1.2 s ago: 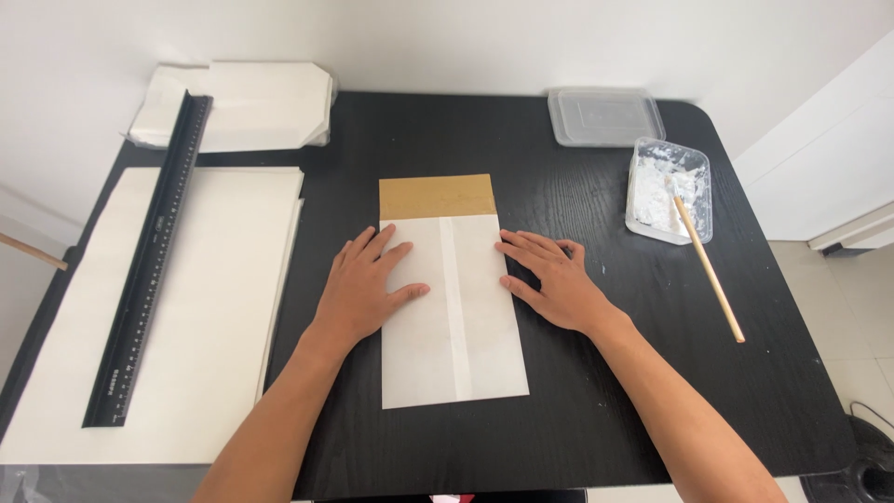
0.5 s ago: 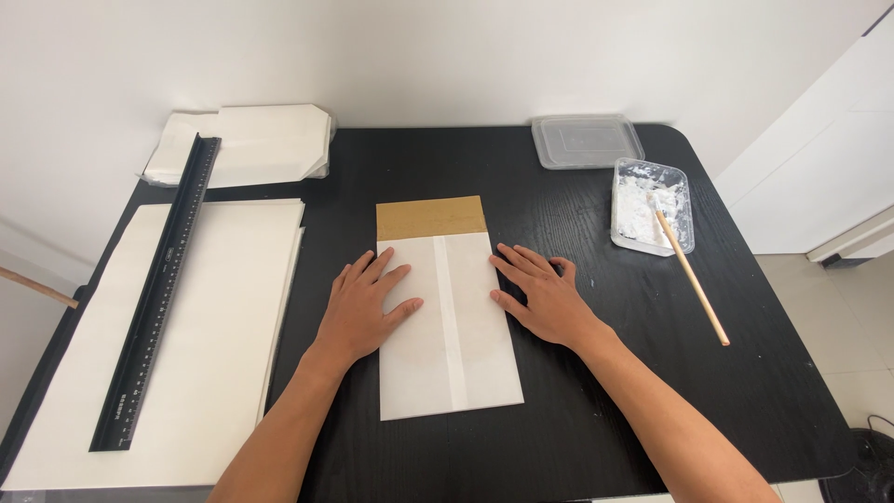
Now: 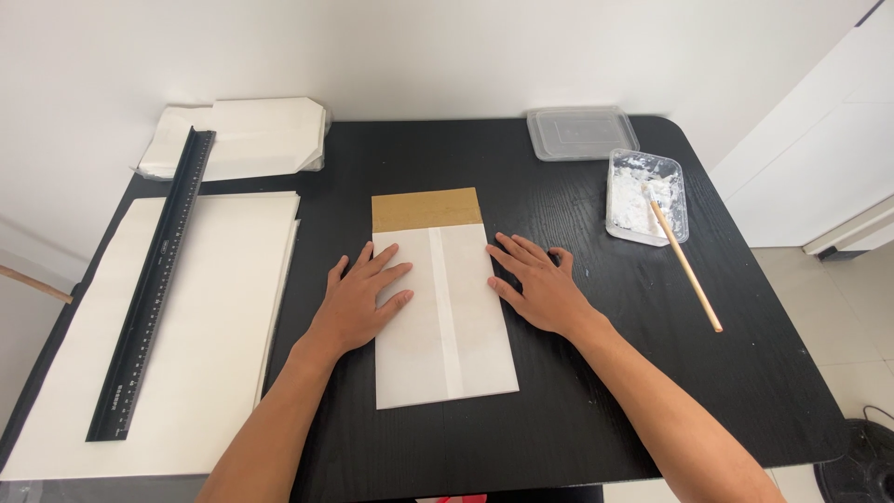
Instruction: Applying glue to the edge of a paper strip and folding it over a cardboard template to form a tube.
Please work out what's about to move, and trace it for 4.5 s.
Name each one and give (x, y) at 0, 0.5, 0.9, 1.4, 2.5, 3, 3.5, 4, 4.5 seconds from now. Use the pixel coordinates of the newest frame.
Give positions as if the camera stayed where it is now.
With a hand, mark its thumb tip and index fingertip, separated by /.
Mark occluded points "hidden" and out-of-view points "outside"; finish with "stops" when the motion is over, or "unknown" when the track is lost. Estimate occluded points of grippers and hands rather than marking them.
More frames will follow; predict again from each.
right hand: (490, 279)/(490, 252) (491, 277)/(490, 251) (484, 307)/(486, 255) (480, 359)/(475, 274) (485, 375)/(484, 275) (500, 412)/(468, 292) (482, 299)/(471, 270) (492, 300)/(473, 269) unknown

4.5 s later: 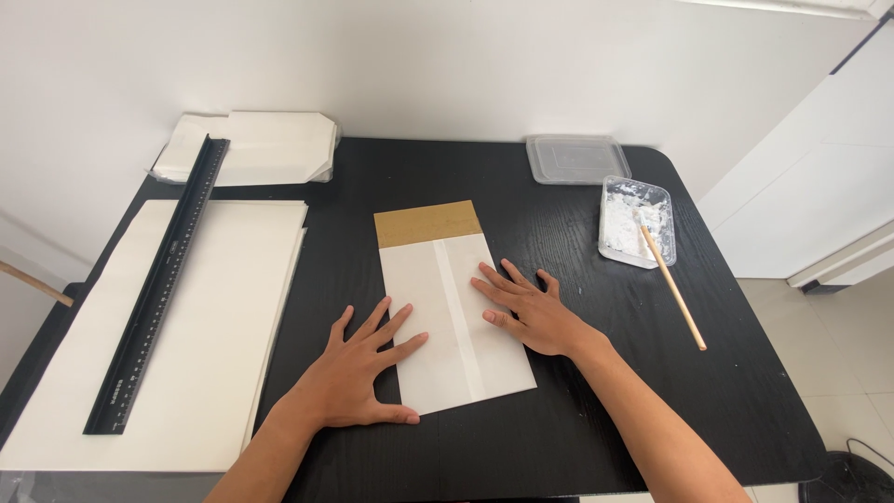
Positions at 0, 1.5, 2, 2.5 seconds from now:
left hand: (419, 421)/(428, 334) (419, 365)/(419, 335) (418, 361)/(418, 333) (412, 352)/(418, 333)

